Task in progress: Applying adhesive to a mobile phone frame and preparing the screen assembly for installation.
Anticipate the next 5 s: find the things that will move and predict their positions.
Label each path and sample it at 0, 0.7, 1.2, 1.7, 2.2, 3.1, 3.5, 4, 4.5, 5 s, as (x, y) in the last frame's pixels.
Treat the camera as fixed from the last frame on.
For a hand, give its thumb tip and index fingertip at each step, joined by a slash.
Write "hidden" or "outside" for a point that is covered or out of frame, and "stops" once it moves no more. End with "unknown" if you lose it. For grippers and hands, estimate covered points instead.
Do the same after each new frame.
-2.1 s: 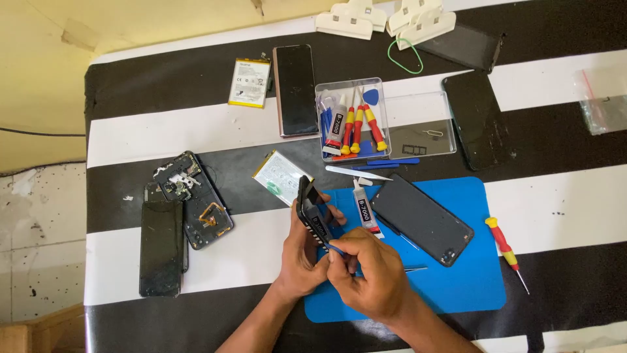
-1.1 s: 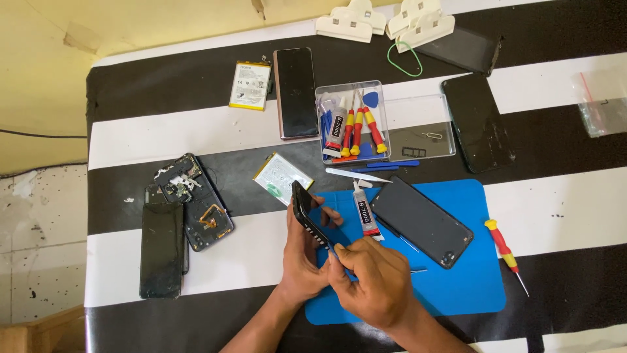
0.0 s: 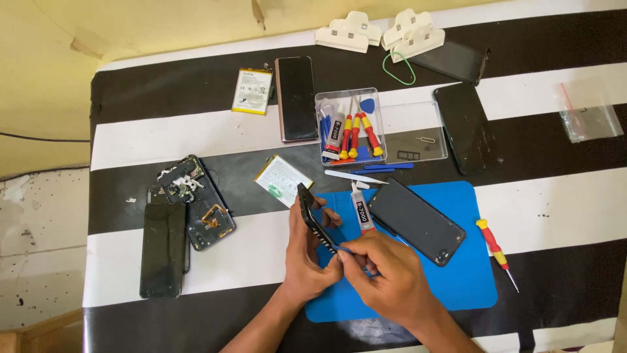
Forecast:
black smartphone with exposed battery: (316, 221) (316, 223) (318, 224) (322, 225) (323, 227) (331, 220) (334, 222) (334, 221) (334, 221) (318, 216)
blue triangular pry pick: (342, 250) (342, 251) (342, 252) (349, 251) (349, 253) (346, 236) (347, 237) (347, 237) (448, 195) (452, 199)
left hand: (342, 247)/(312, 194) (350, 254)/(309, 195) (348, 251)/(311, 194) (357, 256)/(302, 196) (360, 254)/(301, 198) (337, 248)/(312, 198) (336, 249)/(321, 197) (333, 252)/(325, 199) (328, 256)/(326, 196) (312, 250)/(313, 189)
right hand: (342, 257)/(345, 251) (337, 260)/(346, 259) (336, 259)/(347, 260) (344, 261)/(350, 252) (342, 261)/(352, 256) (338, 246)/(348, 255) (338, 247)/(349, 259) (343, 247)/(352, 260) (447, 201)/(453, 206) (355, 217)/(370, 211)

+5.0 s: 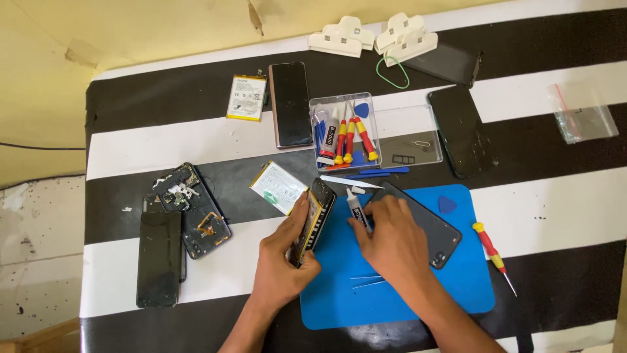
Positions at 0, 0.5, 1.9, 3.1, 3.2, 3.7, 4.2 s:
black smartphone with exposed battery: (312, 224) (316, 227) (324, 242) (329, 249) stops
B-7000 glue tube: (358, 213) (368, 225) (390, 235) (388, 239) (389, 239) (387, 241) (380, 248)
left hand: (307, 258)/(307, 196) (307, 258)/(314, 202) (311, 261)/(333, 218) (318, 260)/(345, 227) (318, 260)/(344, 227) (318, 262)/(344, 227) (320, 259)/(352, 247)
right hand: (351, 223)/(366, 216) (367, 233)/(369, 212) (375, 240)/(387, 225) (373, 248)/(386, 228) (374, 248)/(386, 228) (372, 248)/(384, 230) (364, 256)/(378, 236)

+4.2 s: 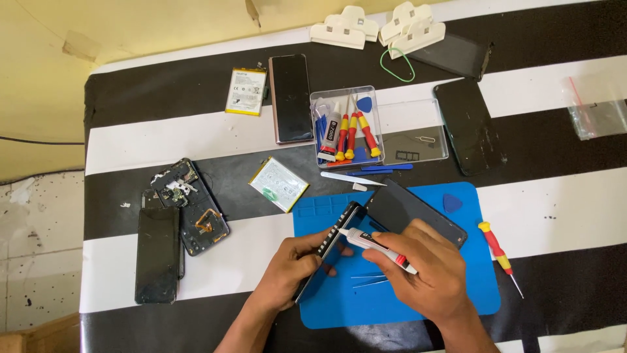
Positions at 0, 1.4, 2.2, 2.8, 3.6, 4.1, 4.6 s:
black smartphone with exposed battery: (328, 247) (329, 247) (330, 247) (330, 249) (331, 251) (327, 247) (311, 238)
B-7000 glue tube: (379, 250) (371, 261) (365, 270) (381, 250) (402, 228) (372, 282) (361, 309)
left hand: (319, 258)/(352, 246) (319, 261)/(345, 226) (322, 263)/(349, 229) (319, 262)/(349, 231) (320, 262)/(347, 228) (321, 249)/(324, 209) (309, 255)/(312, 197)
right hand: (364, 256)/(378, 236) (356, 267)/(366, 246) (349, 279)/(357, 257) (367, 253)/(379, 237) (391, 226)/(406, 217) (362, 287)/(370, 264) (345, 315)/(358, 290)

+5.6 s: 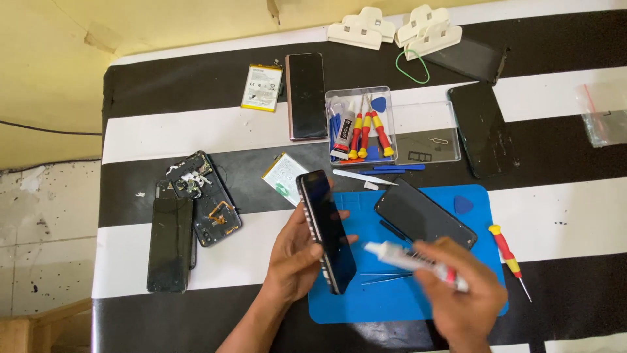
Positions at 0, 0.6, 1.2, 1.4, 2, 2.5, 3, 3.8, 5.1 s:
black smartphone with exposed battery: (327, 231) (336, 240) (351, 264) (350, 254) (341, 252) stops
B-7000 glue tube: (416, 265) (432, 227) (501, 135) (467, 142) (429, 157) (427, 159) (410, 185) (343, 189) (353, 215)
small white glue cap: (371, 185) (371, 185) (371, 185) (371, 185) (371, 185) (371, 185) (367, 183) (361, 178) (398, 202)
left hand: (322, 247)/(324, 188) (323, 232)/(344, 218) (336, 245)/(355, 241) (335, 236)/(344, 250) (326, 226)/(333, 204) (341, 227)/(318, 191) (427, 192)/(426, 167) (350, 195)/(351, 177) (362, 201)/(374, 203)
right hand: (416, 267)/(428, 242) (449, 233)/(437, 212) (492, 146)/(493, 138) (456, 151)/(459, 143) (422, 171)/(429, 152) (417, 173)/(421, 157) (391, 189)/(396, 193) (371, 186)/(370, 179) (397, 201)/(390, 199)

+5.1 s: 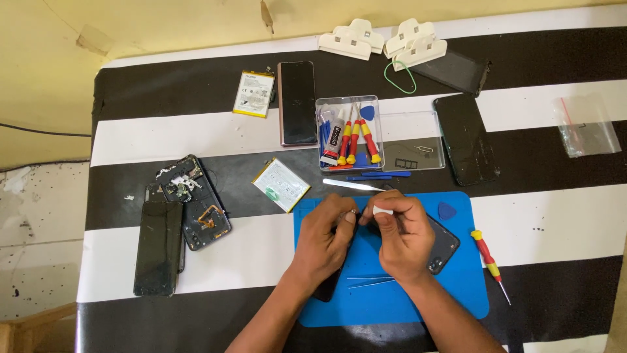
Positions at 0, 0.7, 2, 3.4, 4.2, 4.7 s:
left hand: (348, 208)/(360, 210) (360, 208)/(368, 208) (365, 214)/(368, 216) stops

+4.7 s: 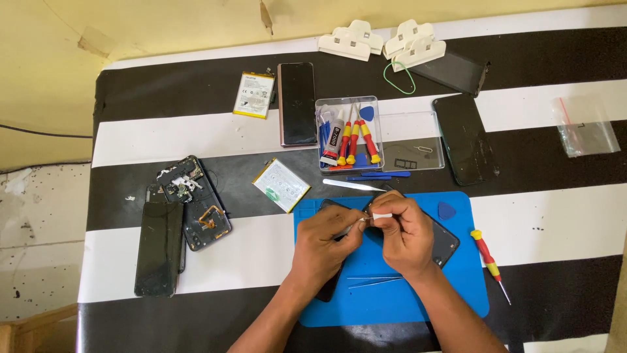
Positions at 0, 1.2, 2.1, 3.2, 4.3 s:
small white glue cap: (382, 216) (382, 215) (381, 214) (368, 220) hidden
left hand: (366, 218)/(369, 210) (365, 219)/(370, 212) (366, 219)/(370, 211) (356, 232)/(347, 182) (346, 227)/(338, 180)
right hand: (381, 211)/(373, 213) (381, 210)/(373, 214) (381, 210)/(372, 213) (359, 218)/(362, 222) (352, 216)/(361, 235)

